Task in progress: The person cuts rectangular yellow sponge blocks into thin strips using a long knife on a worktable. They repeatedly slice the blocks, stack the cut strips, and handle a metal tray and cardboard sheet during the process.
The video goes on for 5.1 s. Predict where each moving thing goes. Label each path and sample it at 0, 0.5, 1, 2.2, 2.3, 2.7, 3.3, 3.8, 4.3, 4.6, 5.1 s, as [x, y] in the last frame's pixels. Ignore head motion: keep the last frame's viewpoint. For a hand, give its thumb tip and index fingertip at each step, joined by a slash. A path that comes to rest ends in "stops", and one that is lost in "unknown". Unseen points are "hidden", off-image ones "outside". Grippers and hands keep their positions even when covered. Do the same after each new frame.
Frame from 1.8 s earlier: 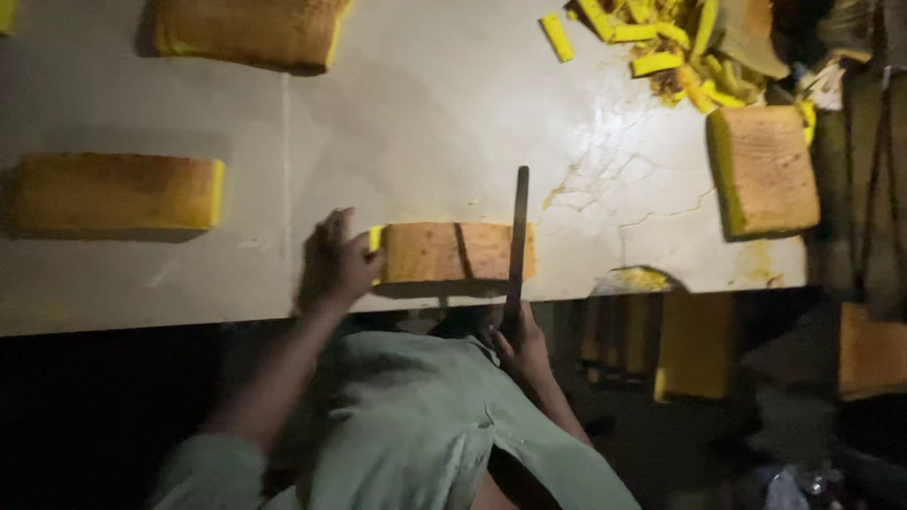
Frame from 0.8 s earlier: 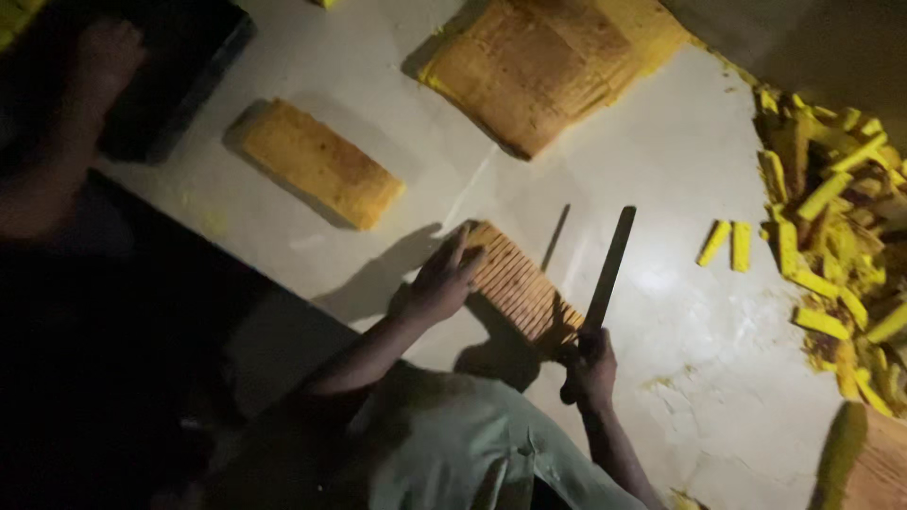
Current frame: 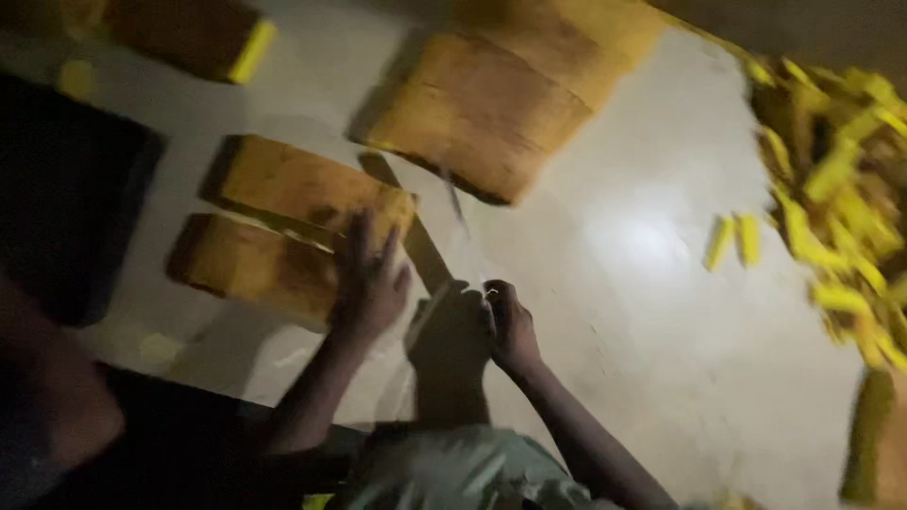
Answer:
long knife: [469, 248] [781, 380] [745, 482] [771, 393] [734, 394] [685, 437] [673, 445] [672, 481] [700, 433] [671, 489] [653, 382]
yellow sponge block with brown top: [319, 191] [384, 202] stops
yellow sponge block with brown top: [879, 439] [879, 439] [879, 439] [642, 376] [593, 368] [615, 384] [625, 423] [625, 424] [610, 422] [619, 419] [607, 414]
thin yellow sponge strip: hidden hidden hidden hidden hidden hidden hidden hidden [701, 433] [767, 340] [767, 305]
left hand: [410, 268]/[394, 220] [550, 432]/[554, 386] [732, 487]/[755, 456] [606, 341]/[592, 306] [551, 362]/[526, 330] [638, 431]/[667, 367] [687, 448]/[697, 397] [690, 440]/[697, 396] [676, 458]/[687, 431] [681, 395]/[696, 371] [646, 403]/[664, 374]
right hand: [488, 304]/[490, 293] [764, 428]/[768, 424] outside [756, 461]/[749, 439] [725, 461]/[719, 442] [685, 502]/[684, 493] outside/[679, 497] outside [675, 505]/[698, 490] outside [644, 444]/[654, 426]

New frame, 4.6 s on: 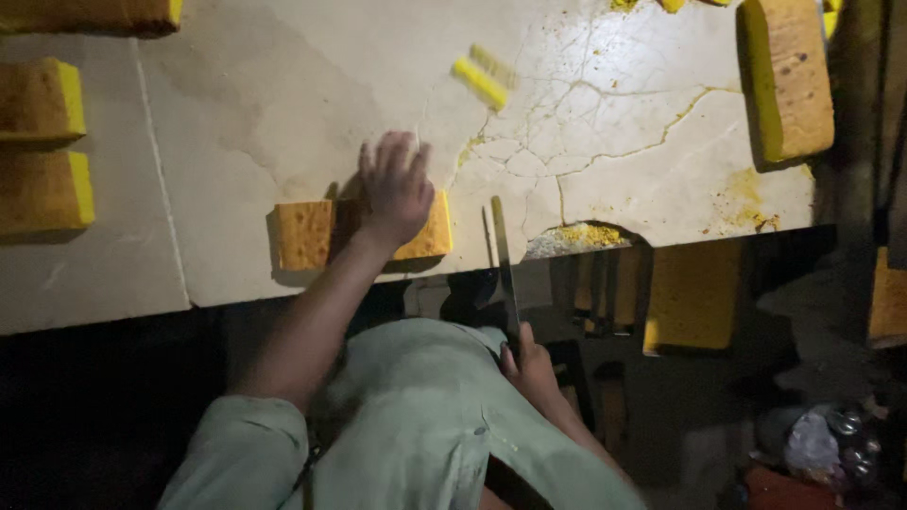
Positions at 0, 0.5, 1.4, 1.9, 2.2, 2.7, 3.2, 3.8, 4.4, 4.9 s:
long knife: [507, 283] [433, 187] [453, 268] [427, 184] [451, 268] [431, 222] [423, 183] [428, 193] [426, 213] [433, 269]
thin yellow sponge strip: [479, 82] [451, 38] stops
left hand: [427, 184]/[425, 150] [418, 208]/[422, 171] [421, 213]/[407, 173] [417, 216]/[407, 173] [421, 213]/[408, 171] [415, 215]/[401, 172] [408, 217]/[401, 172] [411, 211]/[394, 169] [409, 218]/[393, 175] [401, 216]/[388, 175]
right hand: [503, 345]/[514, 328] [441, 250]/[450, 229] [453, 350]/[473, 299] [432, 239]/[447, 245] [444, 349]/[477, 318] [429, 290]/[459, 275] [427, 264]/[441, 232] [442, 269]/[456, 231] [438, 288]/[449, 243] [436, 364]/[448, 308]

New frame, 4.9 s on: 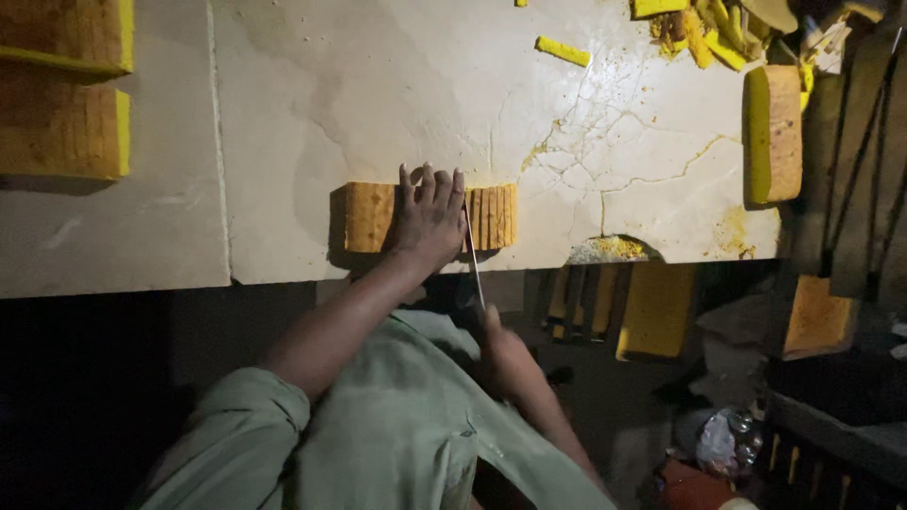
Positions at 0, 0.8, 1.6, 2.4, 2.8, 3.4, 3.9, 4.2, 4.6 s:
long knife: [475, 269] [461, 234] [458, 199] [449, 181] [451, 235] [457, 254] [464, 258] [447, 224] [438, 231]
yellow sponge block with brown top: [431, 217] [433, 214] [435, 216] [441, 219] [441, 214] [447, 211] [453, 210] [450, 212] [445, 214]
left hand: [461, 215]/[454, 171] [457, 217]/[449, 170] [450, 211]/[442, 166] [441, 217]/[440, 172] [445, 213]/[436, 168] [445, 211]/[434, 167] [445, 209]/[437, 166] [443, 207]/[433, 162] [424, 209]/[420, 167]
right hand: [468, 363]/[487, 309] [460, 317]/[478, 270] [459, 250]/[460, 248] [450, 260]/[464, 226] [460, 313]/[476, 273] [461, 324]/[470, 303] [455, 337]/[481, 288] [445, 300]/[459, 257] [447, 303]/[450, 261]

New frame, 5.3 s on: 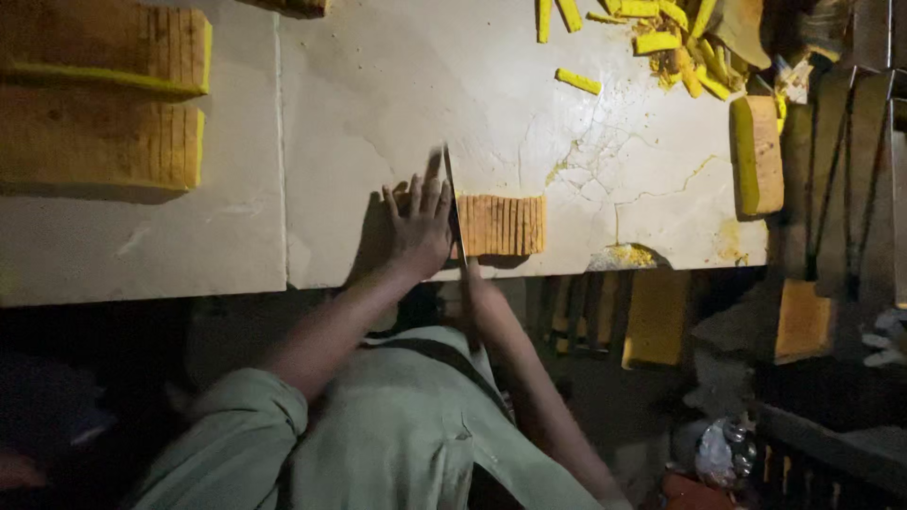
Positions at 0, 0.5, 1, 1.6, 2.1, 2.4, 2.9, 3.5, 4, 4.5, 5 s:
long knife: [458, 227] [453, 206] [450, 236] [449, 277] [453, 273] [443, 231] [450, 279] [447, 274] [427, 199] [428, 204] [425, 252]
left hand: [449, 224]/[441, 182] [446, 221]/[444, 182] [447, 225]/[440, 179] [442, 219]/[434, 176] [438, 225]/[432, 185] [437, 219]/[429, 176] [436, 214]/[428, 175] [428, 216]/[424, 173] [426, 215]/[419, 176] [419, 215]/[421, 174] [416, 216]/[413, 167]
right hand: [455, 305]/[471, 259] [449, 274]/[460, 244] [442, 308]/[459, 284] [445, 351]/[458, 299] [450, 332]/[453, 294] [435, 291]/[451, 269] [431, 350]/[451, 304] [438, 329]/[444, 294] [405, 273]/[421, 259] [410, 260]/[413, 249] [405, 331]/[423, 303]

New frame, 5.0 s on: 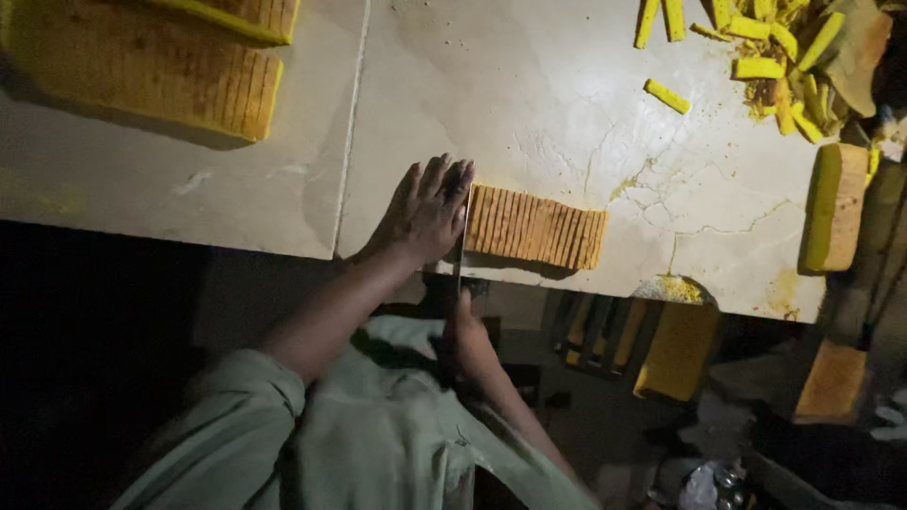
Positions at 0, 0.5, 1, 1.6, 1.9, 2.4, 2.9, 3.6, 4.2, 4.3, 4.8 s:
long knife: [463, 248] [542, 223] [602, 237] [299, 168] [243, 136] [400, 174] [606, 298] [699, 371] [739, 391] [734, 369] [681, 329]
yellow sponge block with brown top: [527, 227] [513, 240] [511, 266] [221, 235] [162, 202] [110, 161] [203, 118] stops
yellow sponge block with brown top: [835, 208] [835, 208] [835, 208] [835, 208] [835, 208] [835, 208] [835, 208] [835, 208] [765, 244] [743, 228] [531, 226]
left hand: [465, 211]/[472, 160] [427, 217]/[420, 192] [467, 315]/[455, 277] [236, 292]/[124, 242] [176, 253]/[68, 187] [263, 267]/[229, 201] [555, 322]/[582, 288] [748, 231]/[750, 222] [808, 271]/[855, 241] [776, 259]/[823, 215] [557, 273]/[599, 207]
right hand: [431, 326]/[453, 299] [533, 304]/[544, 286] [584, 287]/[595, 274] [343, 251]/[337, 200] [281, 232]/[277, 206] [419, 248]/[420, 223] [593, 364]/[603, 346] [693, 414]/[699, 407] [722, 421]/[722, 419] [720, 405]/[718, 400] [668, 382]/[678, 367]

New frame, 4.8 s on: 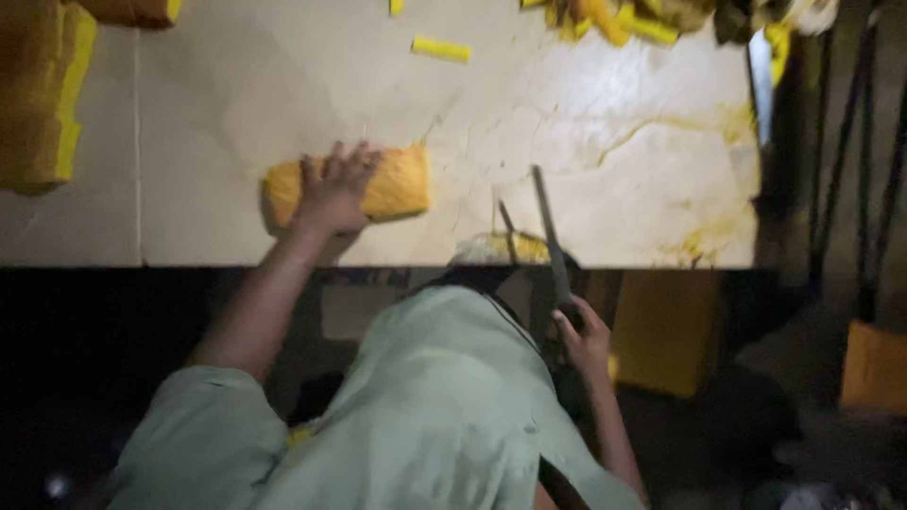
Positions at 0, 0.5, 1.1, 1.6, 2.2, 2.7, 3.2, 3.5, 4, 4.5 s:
long knife: [554, 252] [442, 247] [405, 204] [410, 217] [396, 221] [395, 259] [365, 212] [390, 227] [392, 265] [367, 188]
yellow sponge block with brown top: [347, 187] [315, 208] [311, 213] [304, 220] [283, 216] [286, 213] [294, 214] [299, 216] [302, 214] [311, 211]
thin yellow sponge strip: hidden hidden hidden [384, 194] [358, 125] stops
left hand: [371, 221]/[379, 147] [388, 232]/[382, 162] [393, 218]/[383, 178] [385, 237]/[387, 204] [351, 218]/[345, 185] [360, 208]/[352, 169] stops
right hand: [552, 312]/[566, 295] [454, 313]/[461, 288] [411, 272]/[422, 250] [404, 285]/[419, 268] [411, 298]/[418, 268] [396, 337]/[407, 297] [355, 290]/[372, 252] [400, 303]/[406, 262] [376, 357]/[407, 310] [374, 256]/[386, 229]

